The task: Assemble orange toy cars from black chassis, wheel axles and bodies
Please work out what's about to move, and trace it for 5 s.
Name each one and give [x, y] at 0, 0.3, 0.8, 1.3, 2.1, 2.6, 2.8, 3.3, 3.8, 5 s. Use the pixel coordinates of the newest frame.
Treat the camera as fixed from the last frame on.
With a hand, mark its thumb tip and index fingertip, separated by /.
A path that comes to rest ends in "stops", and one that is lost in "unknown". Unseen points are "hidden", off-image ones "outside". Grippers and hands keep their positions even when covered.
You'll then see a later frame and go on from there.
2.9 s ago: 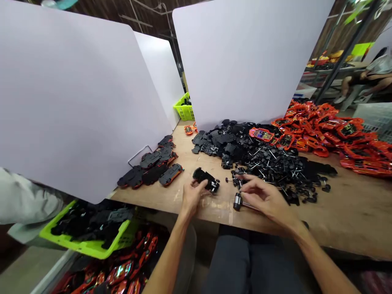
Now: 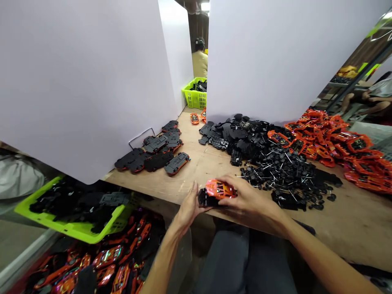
small hammer with black grip: [288, 223] [288, 223] [288, 223] [288, 223] [288, 223] [288, 223] [288, 223] [288, 223] [276, 211] [284, 207]
black car chassis: [211, 200] [213, 203] [210, 204] [216, 190] [225, 187] [229, 203] [223, 195] [224, 200] [240, 235] [244, 232]
orange car body: [221, 189] [213, 195] [210, 194] [218, 193] [233, 192] [240, 196] [233, 200] [230, 204] [242, 237] [242, 239]
left hand: [200, 181]/[208, 186] [212, 190]/[208, 192] [212, 190]/[202, 192] [216, 194]/[215, 191] [228, 196]/[224, 190] [240, 205]/[230, 191] [232, 203]/[225, 197] [230, 211]/[229, 200] [248, 248]/[252, 245] [245, 229]/[255, 230]
right hand: [220, 199]/[215, 179] [216, 205]/[207, 189] [208, 215]/[206, 189] [222, 197]/[221, 187] [231, 193]/[229, 187] [245, 205]/[247, 195] [241, 202]/[232, 199] [232, 203]/[227, 200] [268, 208]/[268, 207] [277, 214]/[261, 201]

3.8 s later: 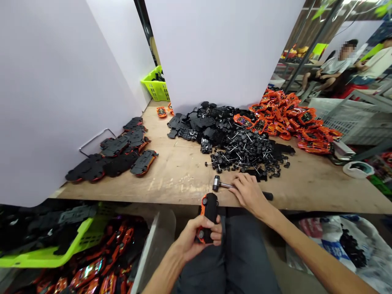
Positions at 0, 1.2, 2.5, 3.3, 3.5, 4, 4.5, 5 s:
black car chassis: [210, 217] [214, 213] [215, 201] [127, 146] [134, 156] stops
orange car body: [203, 219] [205, 223] [217, 194] hidden hidden hidden hidden hidden
black car chassis: hidden hidden hidden hidden hidden [179, 127] [197, 169] [205, 190]
left hand: [211, 226]/[217, 223] [210, 211]/[221, 209] [220, 201]/[219, 191] [142, 142]/[130, 135] [182, 139]/[184, 134] [178, 126]/[179, 128] [198, 169]/[196, 167] [202, 188]/[199, 183]
right hand: [233, 187]/[233, 187] [239, 191]/[225, 183] [230, 198]/[229, 193] [235, 193]/[232, 183] [235, 191]/[232, 183] [263, 173]/[259, 172] [265, 173]/[264, 174] [211, 196]/[210, 184]

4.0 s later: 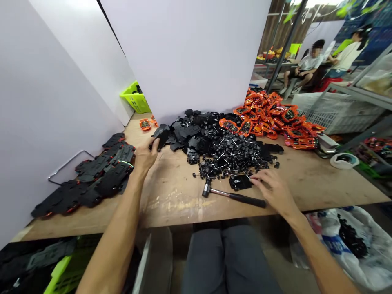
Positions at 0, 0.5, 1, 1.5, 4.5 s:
black car chassis: [160, 140] [181, 185] [190, 209] [197, 202] [213, 209]
left hand: [159, 141]/[161, 142] [182, 186]/[181, 183] [187, 208]/[185, 201] [192, 201]/[194, 192] [210, 204]/[206, 195]
right hand: [251, 180]/[248, 179] [254, 179]/[253, 180] [196, 215]/[194, 203] [190, 220]/[189, 193] [312, 169]/[316, 166]

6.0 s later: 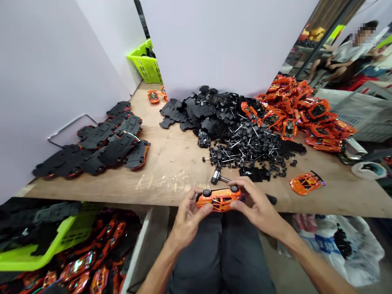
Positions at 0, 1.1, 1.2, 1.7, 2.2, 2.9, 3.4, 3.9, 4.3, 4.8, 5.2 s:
small hammer with black grip: [242, 186] [242, 186] [242, 186] [242, 186] [242, 186] [242, 186] [242, 186] [254, 202] [250, 205] [247, 201] [246, 196]
black car chassis: [219, 191] [237, 196] [238, 196] [228, 200] [212, 204] [222, 195] [223, 228] [212, 219] [210, 217] [212, 217] [219, 237]
orange car body: [219, 200] [227, 199] [227, 200] [216, 201] [209, 193] [221, 200] [214, 222] [202, 229] [202, 228] [201, 229] [208, 253]
left hand: [212, 203]/[207, 195] [230, 203]/[228, 200] [227, 203]/[227, 199] [222, 207]/[221, 196] [214, 204]/[207, 192] [215, 196]/[221, 197] [219, 235]/[219, 219] [213, 217]/[223, 213] [211, 216]/[223, 214] [212, 215]/[222, 212] [224, 227]/[226, 220]
right hand: [228, 205]/[226, 187] [230, 205]/[234, 193] [229, 203]/[234, 195] [236, 205]/[232, 196] [221, 203]/[220, 193] [226, 200]/[226, 193] [230, 204]/[225, 193] [245, 202]/[231, 190] [245, 208]/[228, 195] [244, 198]/[229, 188] [242, 192]/[232, 182]

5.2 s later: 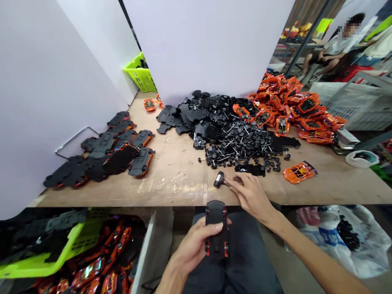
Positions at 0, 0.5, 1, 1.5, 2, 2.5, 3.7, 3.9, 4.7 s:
small hammer with black grip: [241, 190] [251, 185] stops
black car chassis: [216, 229] [218, 200] [212, 198] [141, 152] [134, 130] stops
orange car body: [208, 246] [218, 194] [212, 194] [186, 175] [160, 156] [134, 136] stops
black car chassis: [250, 169] [250, 169] [250, 169] [250, 169] [250, 169] [251, 177] [209, 191] [212, 191] [223, 195]
metal axle with black wheels: hidden hidden hidden hidden hidden hidden [268, 150] [273, 149] [215, 196]
left hand: [220, 220]/[223, 215] [218, 202]/[217, 189] [216, 198]/[213, 187] [139, 152]/[137, 152] [200, 151]/[200, 149] [251, 182]/[245, 181] [213, 189]/[209, 183] [216, 188]/[212, 184] [218, 189]/[214, 194]
right hand: [237, 187]/[228, 178] [227, 199]/[230, 188] [229, 194]/[228, 189] [236, 180]/[235, 165] [281, 171]/[276, 168] [256, 180]/[250, 177] [274, 156]/[275, 156] [273, 154]/[273, 155] [216, 209]/[217, 174]

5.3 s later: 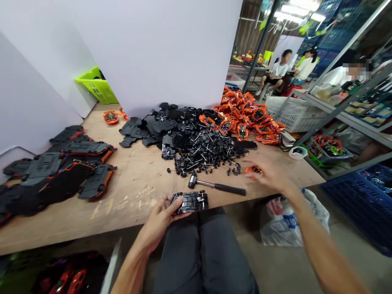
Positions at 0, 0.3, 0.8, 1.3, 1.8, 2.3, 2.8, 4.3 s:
black car chassis: [190, 202] [174, 207] [160, 218] [159, 214] [186, 195] [196, 189] [185, 202] [178, 224]
orange car body: [255, 171] [257, 167] [172, 205] [168, 206] [190, 201] [197, 195] [185, 197] [173, 241]
metal axle with black wheels: [181, 202] [167, 206] hidden hidden hidden hidden hidden hidden
left hand: [184, 198]/[178, 200] [172, 199]/[166, 202] [162, 196]/[165, 203] [166, 199]/[158, 206] [187, 207]/[188, 199] [199, 206]/[195, 199] [193, 204]/[184, 195] [183, 228]/[193, 224]
right hand: [240, 179]/[236, 164] [253, 177]/[250, 164] [179, 214]/[171, 197] [176, 220]/[171, 195] [194, 203]/[195, 193] [193, 201]/[194, 194] [191, 208]/[199, 184] [209, 187]/[208, 186]

